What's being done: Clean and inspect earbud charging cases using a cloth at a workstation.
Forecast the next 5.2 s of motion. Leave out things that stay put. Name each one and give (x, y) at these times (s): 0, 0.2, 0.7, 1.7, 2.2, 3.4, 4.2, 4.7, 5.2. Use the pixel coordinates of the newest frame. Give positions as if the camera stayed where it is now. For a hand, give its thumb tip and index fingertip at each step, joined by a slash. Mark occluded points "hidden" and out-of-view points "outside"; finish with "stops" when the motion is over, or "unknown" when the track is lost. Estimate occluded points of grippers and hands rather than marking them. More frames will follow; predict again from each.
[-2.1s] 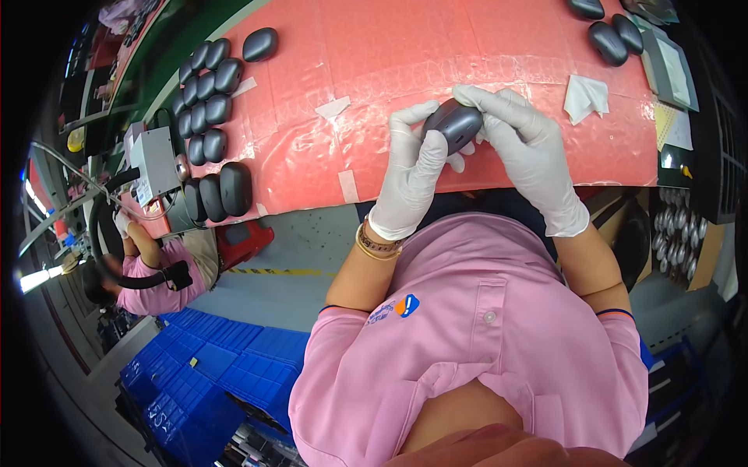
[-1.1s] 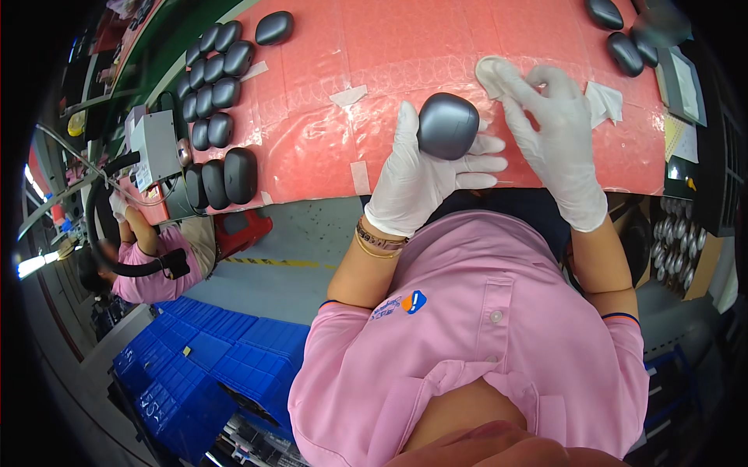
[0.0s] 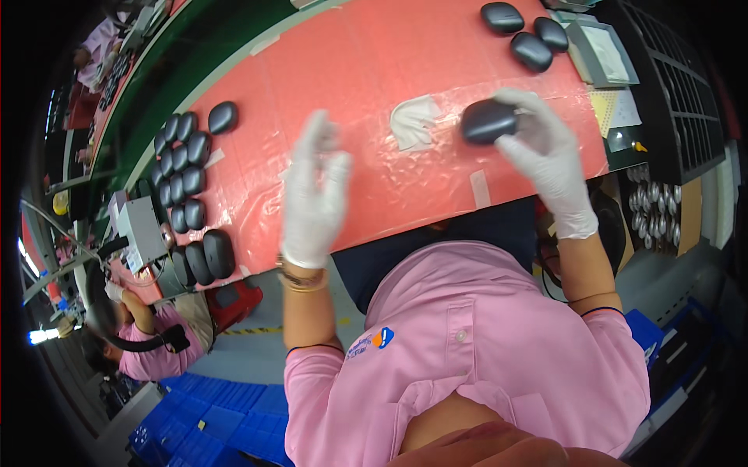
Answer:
dark gray earbud case: (489, 121) (564, 97) (554, 77) (528, 37) stops
dark gray earbud case: (222, 117) (226, 114) (238, 120) (401, 229) (407, 210) (207, 319) (378, 200) (388, 203) (384, 196)
white cleaning cloth: (414, 123) (414, 123) (414, 123) (414, 123) (414, 123) (414, 123) (390, 177) (407, 194) (421, 187)
dark gray earbud case: (531, 51) (531, 51) (495, 8) (499, 13) stops
dark gray earbud case: (503, 18) (503, 18) outside hidden hidden hidden hidden hidden hidden
left hand: (349, 156)/(320, 116) (229, 111)/(207, 97) (244, 131)/(229, 107) (359, 208)/(430, 215) (402, 238)/(407, 206) (203, 314)/(201, 312) (381, 210)/(396, 178) (409, 227)/(395, 176) (411, 227)/(365, 161)
right hand: (501, 143)/(498, 94) (568, 118)/(582, 86) (490, 27)/outside (421, 239)/(395, 193) (421, 200)/(403, 172) (410, 160)/(395, 147) (422, 174)/(389, 172) (435, 198)/(420, 186) (447, 201)/(418, 184)

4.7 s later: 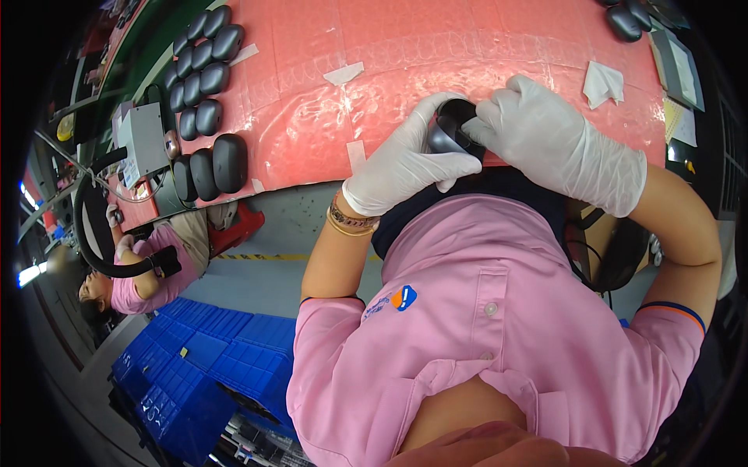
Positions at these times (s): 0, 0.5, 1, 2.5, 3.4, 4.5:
white cleaning cloth: (473, 128) (505, 122) (470, 117) (499, 127) (509, 108) (459, 152)
left hand: (475, 164)/(464, 105) (476, 164)/(445, 77) (473, 157)/(449, 83) (472, 158)/(456, 90) (468, 163)/(452, 79) (456, 158)/(418, 86)
right hand: (503, 141)/(488, 125) (525, 147)/(504, 118) (494, 148)/(472, 112) (528, 146)/(501, 125) (525, 137)/(507, 106) (492, 173)/(455, 144)

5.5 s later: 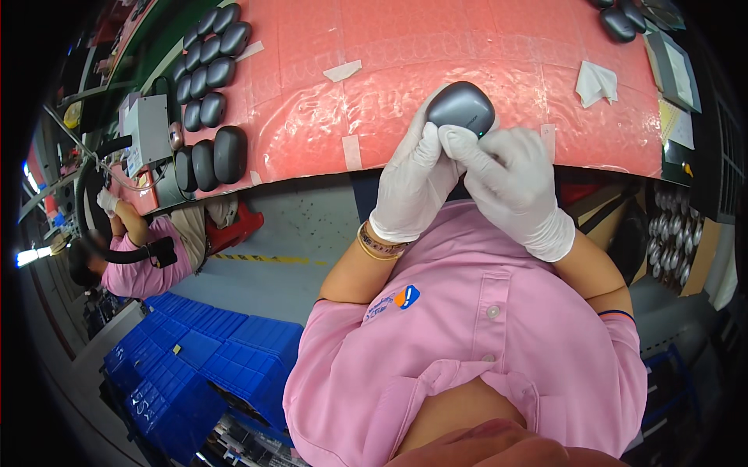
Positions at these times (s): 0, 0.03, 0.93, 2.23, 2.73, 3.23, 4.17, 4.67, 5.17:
dark gray earbud case: (460, 111) (460, 111) (458, 126) (481, 106) (634, 80) (636, 59) stops
dark gray earbud case: (221, 72) (221, 72) (221, 72) (221, 72) (217, 72) (440, 144) (475, 161) (250, 227) (193, 243)
white cleaning cloth: (456, 140) (460, 134) (473, 91) (482, 58) stops
left hand: (433, 125)/(447, 83) (433, 127)/(448, 86) (462, 160)/(426, 82) (439, 114)/(442, 82) (227, 69)/(197, 75) (412, 153)/(434, 107) (459, 183)/(453, 148) (255, 230)/(245, 216) (190, 244)/(187, 246)
right hand: (492, 151)/(462, 119) (493, 153)/(461, 122) (490, 114)/(456, 79) (503, 130)/(482, 74) (629, 95)/(640, 78) (530, 122)/(524, 60) (501, 102)/(485, 116) (493, 88)/(471, 78) (498, 64)/(473, 48)

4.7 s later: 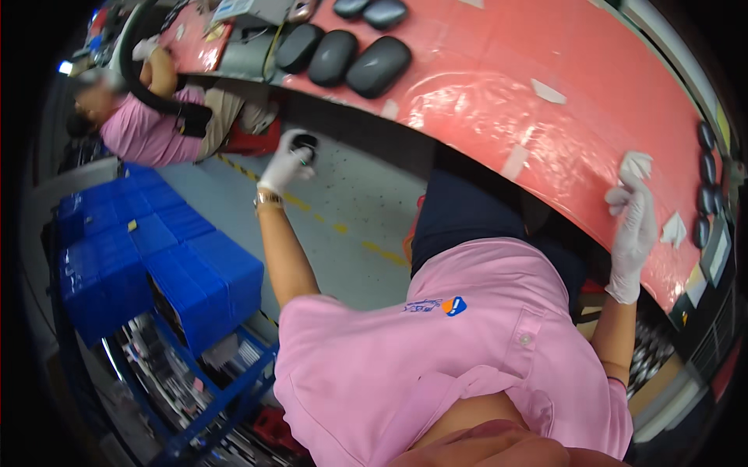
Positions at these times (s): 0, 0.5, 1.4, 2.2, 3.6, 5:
dark gray earbud case: (304, 148) (220, 129) (603, 191) (598, 205) (603, 194) (597, 189)
white cleaning cloth: (636, 167) (633, 167) (630, 172) (597, 206) (626, 207) (589, 206)
left hand: (309, 155)/(305, 135) (218, 129)/(213, 129) (595, 208)/(600, 169) (580, 236)/(601, 180) (572, 212)/(607, 161) (573, 219)/(589, 154)
right hand: (634, 195)/(620, 173) (643, 181)/(634, 156) (637, 191)/(634, 166) (608, 227)/(603, 211) (624, 229)/(629, 203) (589, 237)/(599, 199)

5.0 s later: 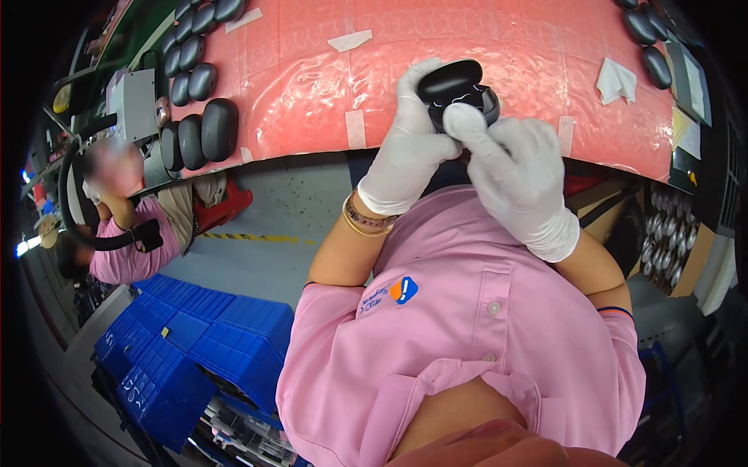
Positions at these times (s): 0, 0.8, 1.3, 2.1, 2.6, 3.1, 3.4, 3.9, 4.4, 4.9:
dark gray earbud case: (459, 97) (478, 100) (456, 95) (472, 94) (606, 21) (623, 31) stops
dark gray earbud case: (230, 7) (230, 7) (230, 7) (230, 7) (226, 10) (477, 138) (506, 121) (496, 142) (425, 176) (211, 212)
white cleaning cloth: (463, 121) (501, 90) (449, 133) (500, 39) stops
left hand: (457, 145)/(438, 64) (462, 111)/(460, 71) (404, 72)/(474, 82) (483, 126)/(445, 56) (236, 10)/(194, 11) (435, 123)/(449, 98) (491, 168)/(471, 91) (475, 160)/(475, 134) (429, 223)/(412, 122) (210, 213)/(201, 209)
right hand: (494, 152)/(459, 110) (518, 107)/(495, 70) (478, 150)/(441, 128) (490, 128)/(471, 64) (604, 40)/(615, 8) (576, 71)/(548, 40) (523, 124)/(497, 84) (530, 114)/(521, 109) (454, 102)/(442, 130) (500, 93)/(480, 85)

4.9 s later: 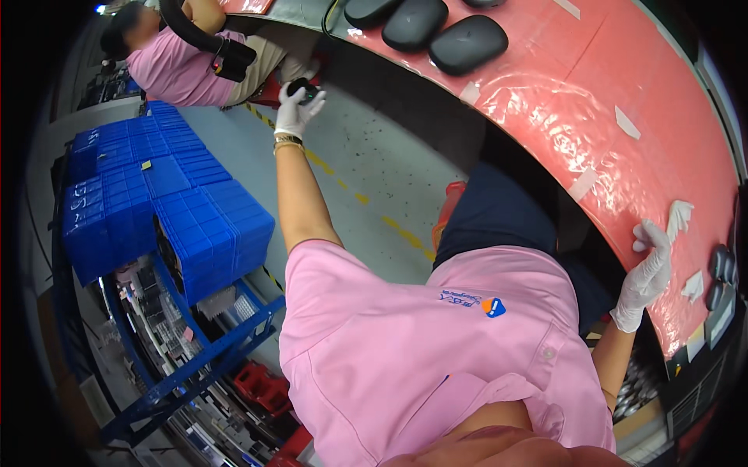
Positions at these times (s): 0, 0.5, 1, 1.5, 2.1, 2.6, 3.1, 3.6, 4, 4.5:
dark gray earbud case: (304, 91) (268, 67) (596, 201) (660, 255) (653, 258) (666, 250) (658, 246) (659, 248) (656, 248) (653, 258)
white cleaning cloth: (679, 217) (679, 217) (677, 217) (654, 220) (646, 251) (665, 260) (654, 244) (664, 266) (654, 255) (648, 270)
left hand: (303, 91)/(295, 81) (281, 62)/(273, 56) (555, 215)/(575, 152) (643, 250)/(649, 225) (622, 275)/(646, 221) (625, 257)/(663, 206) (619, 252)/(660, 213) (620, 251)/(658, 218) (615, 246)/(655, 220) (605, 243)/(651, 238)
right hand: (659, 248)/(644, 225) (659, 249)/(642, 229) (677, 229)/(681, 207) (652, 244)/(653, 216) (642, 270)/(643, 251) (647, 277)/(667, 253) (638, 267)/(656, 238) (653, 283)/(664, 261) (648, 276)/(655, 257) (646, 279)/(644, 264)

